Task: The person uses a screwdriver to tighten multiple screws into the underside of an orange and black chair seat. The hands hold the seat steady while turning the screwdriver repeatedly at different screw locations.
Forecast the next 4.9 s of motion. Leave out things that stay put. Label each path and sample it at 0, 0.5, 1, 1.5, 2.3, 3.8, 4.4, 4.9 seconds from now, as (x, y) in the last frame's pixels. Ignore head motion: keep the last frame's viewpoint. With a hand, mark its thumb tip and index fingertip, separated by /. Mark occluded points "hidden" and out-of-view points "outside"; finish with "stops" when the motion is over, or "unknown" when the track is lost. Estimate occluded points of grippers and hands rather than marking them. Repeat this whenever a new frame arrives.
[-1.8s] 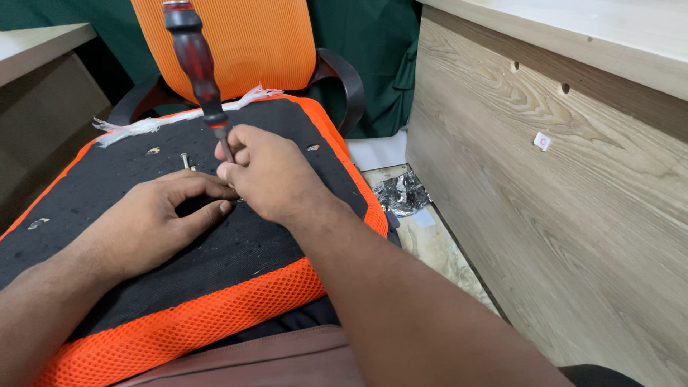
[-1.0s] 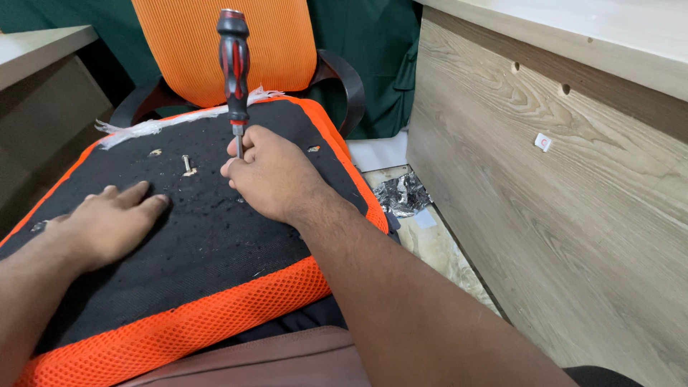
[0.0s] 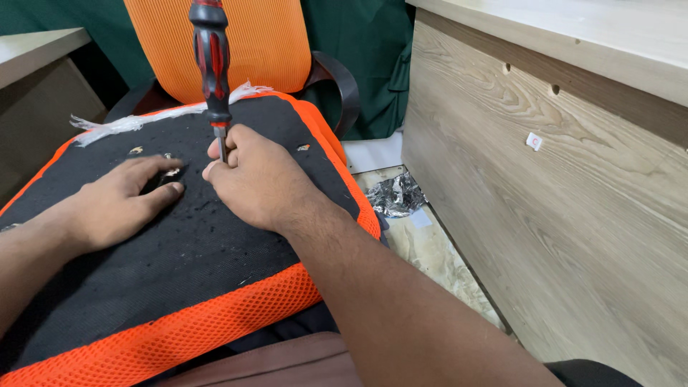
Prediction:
red and black screwdriver: (216, 97) (214, 94) (252, 90) (256, 89) (257, 81) (251, 78) (284, 51) (276, 74)
orange and black chair seat: (185, 236) (185, 234) (183, 227) (180, 226) (178, 223) (191, 226) (190, 239) (193, 236)
silver screw: (168, 157) (172, 161) (176, 165) (179, 168) (177, 159) hidden hidden hidden
left hand: (181, 188)/(177, 166) (189, 185)/(187, 171) (172, 180)/(170, 170) (167, 177)/(178, 167) (174, 166)/(177, 153) (228, 191)/(235, 198) (211, 215)/(211, 236) (294, 174)/(284, 174)
right hand: (208, 170)/(216, 158) (207, 171)/(214, 159) (248, 149)/(241, 149) (247, 150)/(245, 150) (249, 139)/(241, 134) (276, 104)/(275, 113) (292, 94)/(278, 98) (289, 119)/(277, 124)

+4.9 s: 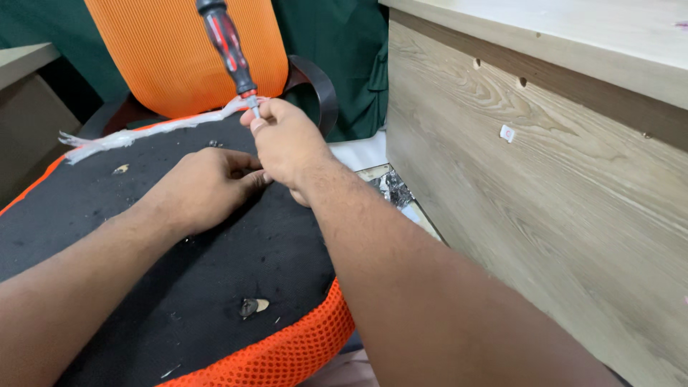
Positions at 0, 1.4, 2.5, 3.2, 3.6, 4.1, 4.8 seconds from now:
red and black screwdriver: (242, 77) (242, 79) (256, 76) (252, 78) (243, 84) (255, 81) (249, 82)
left hand: (267, 177)/(258, 177) (278, 189)/(270, 194) (271, 188)/(271, 189) (270, 190)/(272, 190) (269, 190)/(266, 193) (267, 190)/(277, 177) (266, 191)/(274, 181)
right hand: (258, 122)/(247, 128) (241, 90)/(258, 105) (253, 93)/(260, 94) (249, 95)/(253, 93) (262, 134)/(257, 132) (259, 138)/(274, 141) (263, 139)/(269, 142)

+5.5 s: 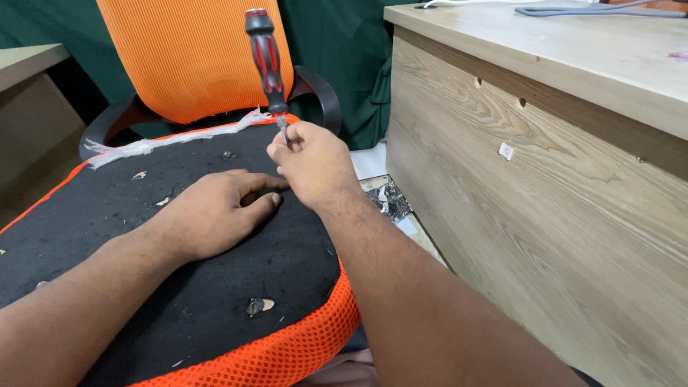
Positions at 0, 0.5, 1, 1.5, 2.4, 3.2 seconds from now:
red and black screwdriver: (274, 91) (274, 91) (284, 87) (262, 91) (246, 95) (238, 121)
left hand: (279, 200)/(286, 185) (264, 197)/(268, 189) (249, 200)/(258, 185) (240, 197)/(246, 197) (232, 197)/(236, 202) (234, 199)/(238, 202)
right hand: (271, 148)/(279, 150) (279, 149)/(277, 148) (284, 146)/(276, 135) (279, 144)/(274, 141) (271, 146)/(268, 145) (288, 140)/(282, 148)

